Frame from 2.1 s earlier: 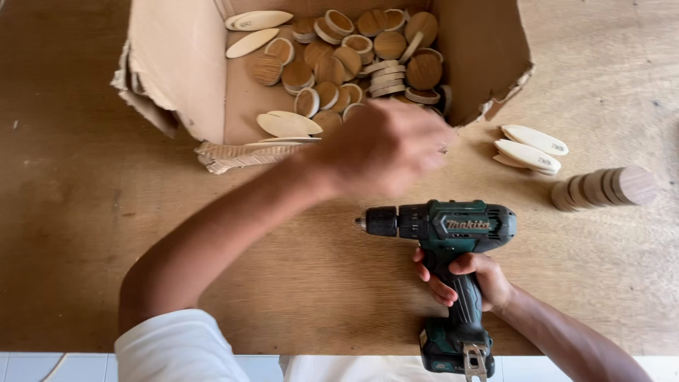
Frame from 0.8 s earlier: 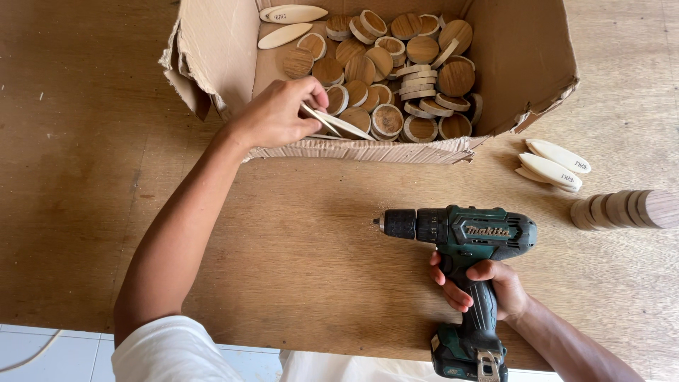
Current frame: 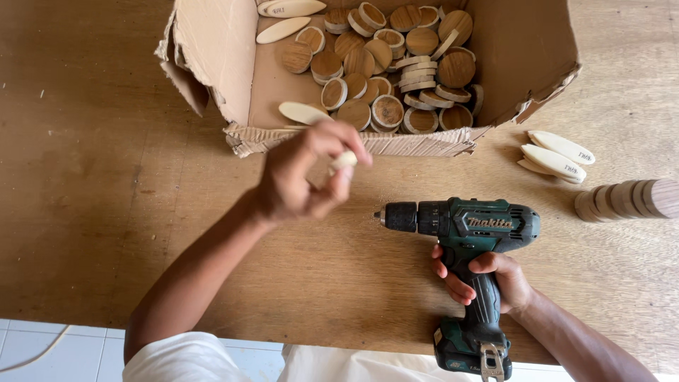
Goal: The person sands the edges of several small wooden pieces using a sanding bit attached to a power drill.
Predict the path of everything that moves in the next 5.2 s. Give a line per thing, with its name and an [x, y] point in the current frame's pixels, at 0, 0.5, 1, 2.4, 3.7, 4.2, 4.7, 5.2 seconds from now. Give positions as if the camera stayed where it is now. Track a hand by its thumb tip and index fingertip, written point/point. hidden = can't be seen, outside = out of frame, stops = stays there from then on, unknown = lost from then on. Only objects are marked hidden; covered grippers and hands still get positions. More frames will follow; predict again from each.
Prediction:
green and black Makita cordless drill: [476, 242] [485, 243] [488, 245] [485, 244] [492, 238] [488, 243] stops
pale oval wooden piece with black lettering: [341, 163] [351, 206] [360, 215] [359, 214] [334, 188] [358, 209] stops
left hand: [348, 166]/[348, 166] [357, 202]/[363, 198] [361, 211]/[367, 207] [362, 208]/[361, 210] [337, 185]/[338, 183] [362, 212]/[363, 204] [366, 211]/[356, 206] [366, 208]/[354, 200]
right hand: [475, 269]/[436, 256] [490, 273]/[447, 257] [493, 276]/[449, 259] [485, 272]/[451, 261] [495, 266]/[463, 255] [489, 272]/[457, 261] stops

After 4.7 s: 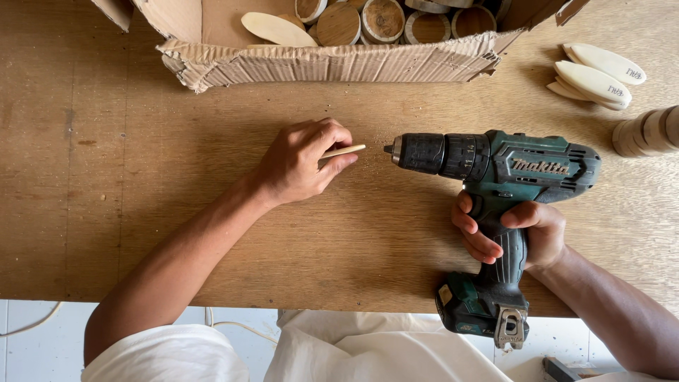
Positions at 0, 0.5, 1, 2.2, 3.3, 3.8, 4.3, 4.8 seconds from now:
left hand: [356, 154]/[343, 148] [357, 150]/[340, 140] [349, 177]/[342, 153] [360, 170]/[364, 130] [358, 168]/[351, 145] [361, 171]/[352, 147] [361, 170]/[353, 147] [359, 163]/[351, 133]

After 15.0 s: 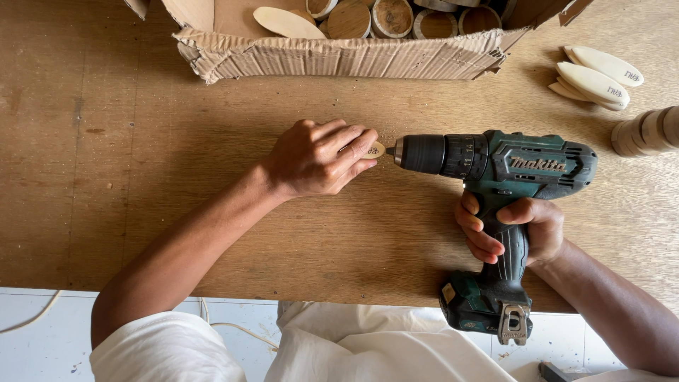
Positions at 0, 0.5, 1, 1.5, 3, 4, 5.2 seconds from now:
green and black Makita cordless drill: [508, 184] [510, 185] [509, 186] [509, 185] [507, 183] [508, 180] [507, 163]
pale oval wooden piece with black lettering: [370, 151] [371, 150] [369, 151] [366, 152] [369, 148] [370, 142] [365, 132]
left hand: [378, 156]/[372, 135] [376, 154]/[373, 132] [374, 157]/[371, 134] [373, 157]/[369, 136] [376, 153]/[371, 134] [378, 150]/[371, 128] [368, 139]/[364, 126]
right hand: [507, 220]/[476, 212] [508, 220]/[476, 212] [511, 222]/[476, 213] [508, 213]/[466, 208] [498, 209]/[471, 208] [519, 195]/[462, 199] [507, 194]/[472, 185]

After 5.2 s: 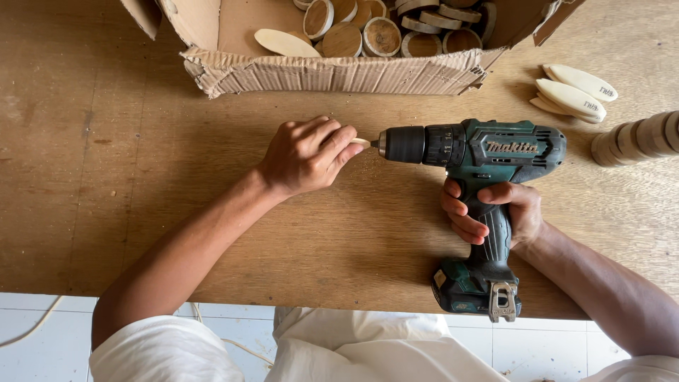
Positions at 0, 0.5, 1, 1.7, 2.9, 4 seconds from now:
left hand: [359, 148]/[355, 136] [354, 150]/[350, 142] [352, 150]/[347, 143] [359, 143]/[351, 145] [354, 137]/[348, 143] [349, 132]/[343, 143]

